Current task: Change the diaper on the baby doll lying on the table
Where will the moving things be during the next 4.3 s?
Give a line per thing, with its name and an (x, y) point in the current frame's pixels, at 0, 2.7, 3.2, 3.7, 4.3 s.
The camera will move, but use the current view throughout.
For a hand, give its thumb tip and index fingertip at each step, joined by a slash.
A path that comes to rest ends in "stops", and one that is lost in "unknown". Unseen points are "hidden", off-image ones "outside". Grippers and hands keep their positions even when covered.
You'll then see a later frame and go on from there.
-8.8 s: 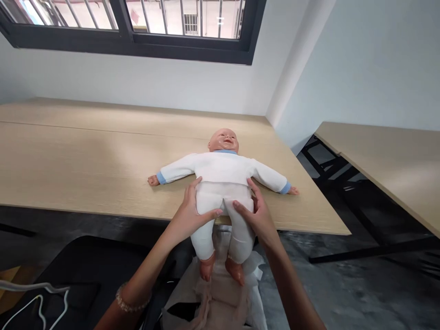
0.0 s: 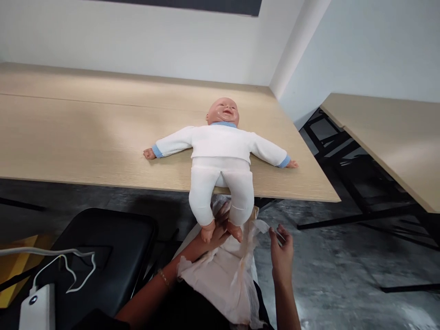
baby doll in white outfit: (221, 154) (225, 145) (224, 147) (227, 151) (226, 156)
white disposable diaper: (221, 268) hidden hidden (195, 211) (196, 206)
left hand: (233, 231)/(237, 217) (232, 159)/(297, 173) (218, 205)/(257, 180) (222, 222)/(249, 208) (186, 192)/(192, 202)

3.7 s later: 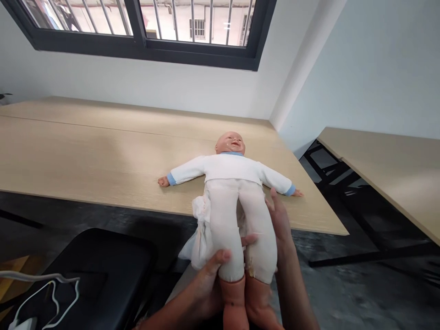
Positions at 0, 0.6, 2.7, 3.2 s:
white disposable diaper: (201, 237) (202, 231) (208, 221) (210, 219)
left hand: (230, 249)/(255, 236) (194, 216)/(199, 227) (186, 179)/(167, 170) (184, 207)/(171, 189)
right hand: (275, 185)/(247, 185) (240, 213)/(261, 188) (246, 197)/(255, 180) (247, 222)/(263, 199)

